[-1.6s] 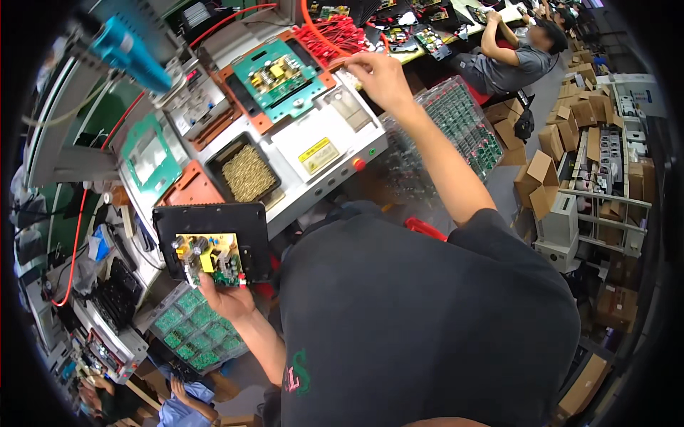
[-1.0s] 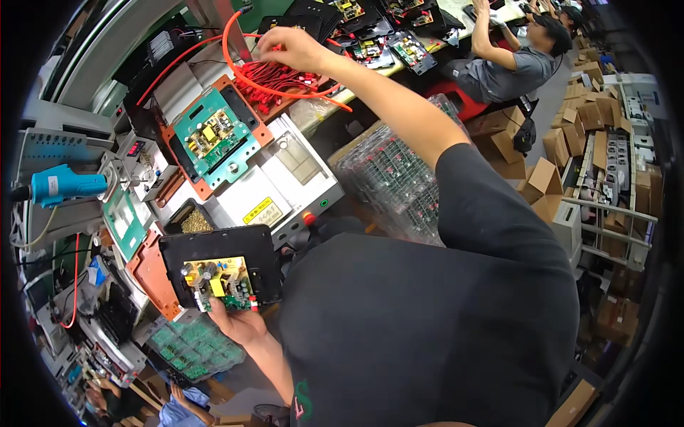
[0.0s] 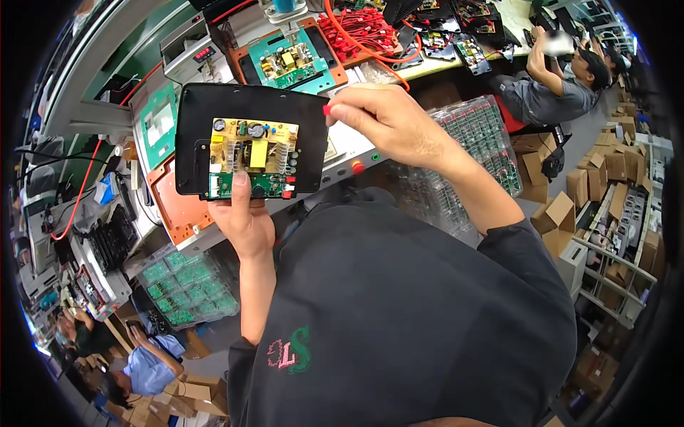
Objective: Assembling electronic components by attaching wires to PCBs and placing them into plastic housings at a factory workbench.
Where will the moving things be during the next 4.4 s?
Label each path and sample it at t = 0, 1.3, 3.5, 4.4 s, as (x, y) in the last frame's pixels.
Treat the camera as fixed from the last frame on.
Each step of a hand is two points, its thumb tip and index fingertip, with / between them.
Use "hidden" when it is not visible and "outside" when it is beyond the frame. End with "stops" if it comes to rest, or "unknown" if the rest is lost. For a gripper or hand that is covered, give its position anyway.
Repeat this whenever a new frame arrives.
black housing with mounted circuit boards: (251, 143) (233, 158) (470, 64) hidden
red wire with connector: (327, 111) (290, 145) hidden hidden
left hand: (238, 175)/(227, 149) (239, 188)/(227, 170) (325, 153)/(328, 131) (85, 251)/(79, 251)
right hand: (337, 111)/(336, 113) (310, 149)/(299, 138) (482, 66)/(475, 60) (249, 203)/(247, 198)

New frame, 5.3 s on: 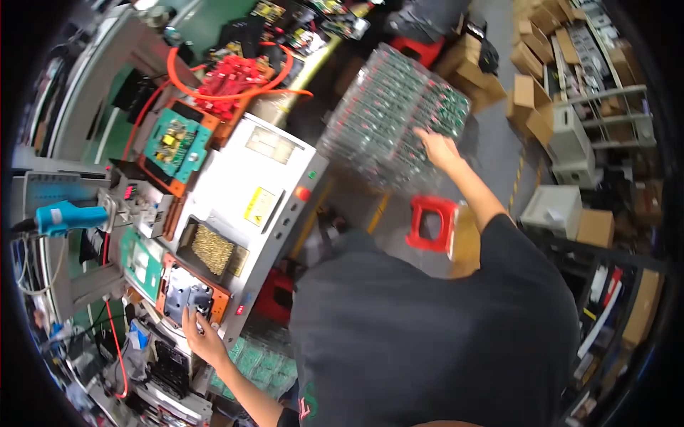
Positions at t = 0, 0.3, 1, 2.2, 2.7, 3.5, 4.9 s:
narrow green circuit board: hidden (352, 144) (204, 320) (197, 316) stops
yellow power circuit board: hidden hidden hidden hidden hidden (235, 390) (188, 306)
green hinged fixture lid: (141, 263) (141, 263) (141, 263) (141, 264) (193, 301) (151, 276) (151, 276)
left hand: (197, 316)/(192, 311) (252, 293)/(233, 282) (203, 325)/(201, 320) (159, 327)/(175, 311) (226, 318)/(217, 319) (243, 386)/(236, 390) (197, 313)/(183, 307)
right hand: (426, 143)/(418, 132) (365, 135)/(357, 122) (219, 313)/(197, 311) (140, 251)/(145, 246) (230, 302)/(203, 287) (245, 344)/(237, 349) (202, 298)/(188, 294)

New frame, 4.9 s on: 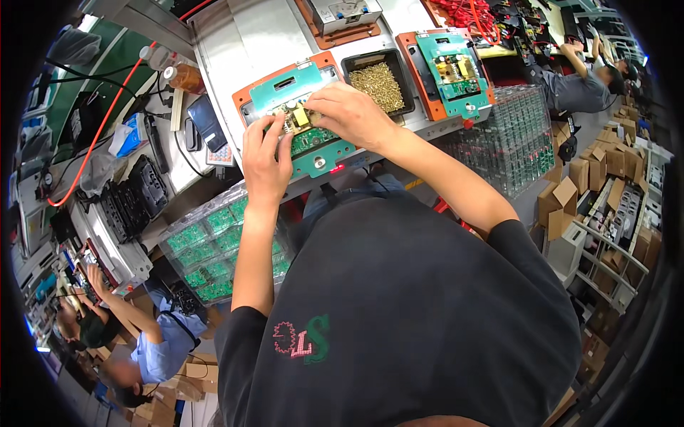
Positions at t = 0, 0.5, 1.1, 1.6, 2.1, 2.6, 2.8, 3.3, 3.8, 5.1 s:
black housing with mounted circuit boards: (452, 70) (452, 70) (452, 70) (452, 70) (452, 70) (439, 116) (433, 110) (446, 111) (448, 89) (471, 72)
red wire with connector: hidden hidden hidden hidden hidden hidden (477, 8) outside (508, 41) (501, 76)
yellow power circuit board: (297, 117) (268, 42) stops
green hinged fixture lid: (453, 73) (453, 73) (449, 71) (464, 60) outside outside stops
left hand: (288, 136)/(282, 115) (279, 154)/(263, 131) (276, 196)/(247, 175) (286, 168)/(252, 158) (436, 136)/(431, 123) (452, 128)/(418, 109) (445, 126)/(412, 108) (457, 130)/(422, 110) (464, 103)/(435, 81) (500, 92)/(483, 72)
right hand: (319, 123)/(309, 106) (338, 121)/(334, 98) (463, 106)/(471, 110) (494, 78)/(498, 69) (431, 50)/(430, 47) (479, 64)/(474, 54) (479, 9)/(477, 5) outside (515, 47)/(505, 49) (506, 84)/(507, 79)

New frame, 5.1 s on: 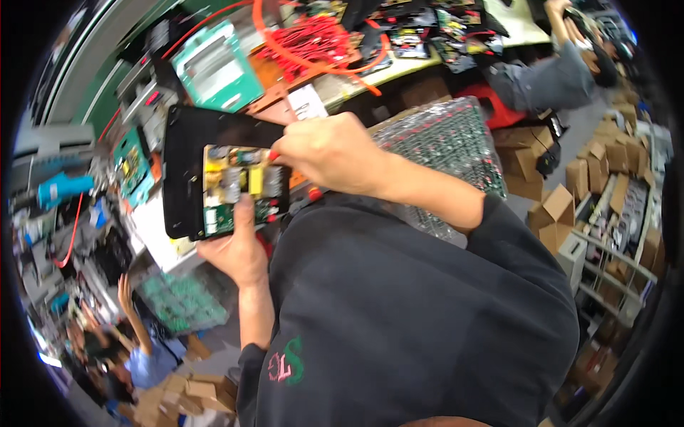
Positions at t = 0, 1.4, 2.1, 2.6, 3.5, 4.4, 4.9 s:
black housing with mounted circuit boards: (228, 173) outside hidden hidden hidden hidden hidden
black plastic housing: hidden hidden (116, 255) (100, 255) (262, 140) (260, 147) (260, 147)
narrow green circuit board: hidden hidden hidden hidden (465, 193) (266, 153) (274, 163)
left hand: (245, 193)/(219, 180) (316, 162)/(312, 145) (124, 255)/(116, 254) (108, 259)/(101, 257) (259, 172)/(261, 154) (249, 165)/(253, 155) (266, 182)/(265, 172)
right hand: (287, 161)/(290, 152) (433, 6)/outside (445, 93)/(441, 86) (434, 183)/(430, 175) (473, 193)/(473, 188) (285, 151)/(281, 143) (293, 165)/(288, 153)

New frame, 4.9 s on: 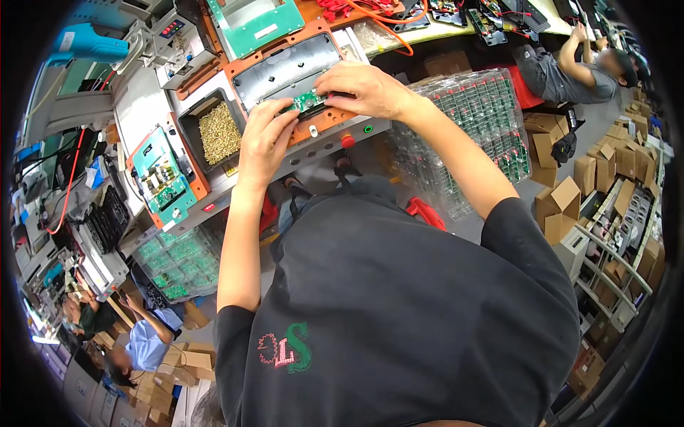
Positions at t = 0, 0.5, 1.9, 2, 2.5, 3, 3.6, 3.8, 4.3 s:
green hinged fixture lid: (254, 11) (264, 4) (295, 86) stops
yellow power circuit board: hidden hidden hidden (159, 284) (178, 265) (240, 210) (294, 83) (294, 85) (258, 20)
left hand: (293, 123)/(295, 111) (290, 119)/(284, 108) (169, 274)/(161, 273) (169, 281)/(162, 281) (149, 289)/(152, 285) (229, 164)/(237, 156) (284, 105)/(275, 91) (281, 106)/(276, 93) (211, 180)/(206, 171)
right hand: (328, 105)/(324, 92) outside (221, 226)/(210, 230) (201, 239)/(193, 242) (157, 269)/(150, 265) (259, 223)/(228, 202) (315, 87)/(304, 66) (314, 90)/(304, 69) (309, 166)/(320, 171)

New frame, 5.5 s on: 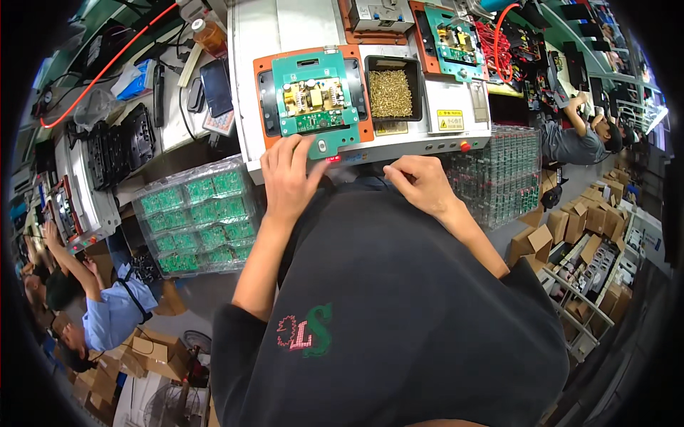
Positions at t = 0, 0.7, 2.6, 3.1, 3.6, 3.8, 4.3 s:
red wire with connector: hidden hidden (515, 114) (507, 123) (506, 122) (498, 110) (542, 97)
black plastic housing: (312, 95) (312, 95) (455, 98) (450, 116) (455, 114) (460, 95) (519, 69)
narrow green circuit board: (317, 121) (317, 121) (455, 142) (457, 164) (462, 166) (464, 137) (515, 82)
yellow power circuit board: (313, 97) (313, 97) (460, 109) (461, 126) (466, 126) (469, 107) (525, 72)
green hinged fixture lid: (313, 99) (309, 2) (392, 8) stops
left hand: (318, 152)/(313, 136) (230, 131)/(224, 122) (489, 132)/(457, 94) (493, 149)/(464, 115) (493, 147)/(477, 115) (492, 129)/(480, 104) (547, 94)/(534, 79)
right hand: (390, 170)/(394, 173) (314, 69)/(316, 65) (520, 120)/(517, 113) (513, 127)/(511, 131) (509, 125)/(509, 126) (502, 113)/(501, 114) (530, 118)/(544, 103)

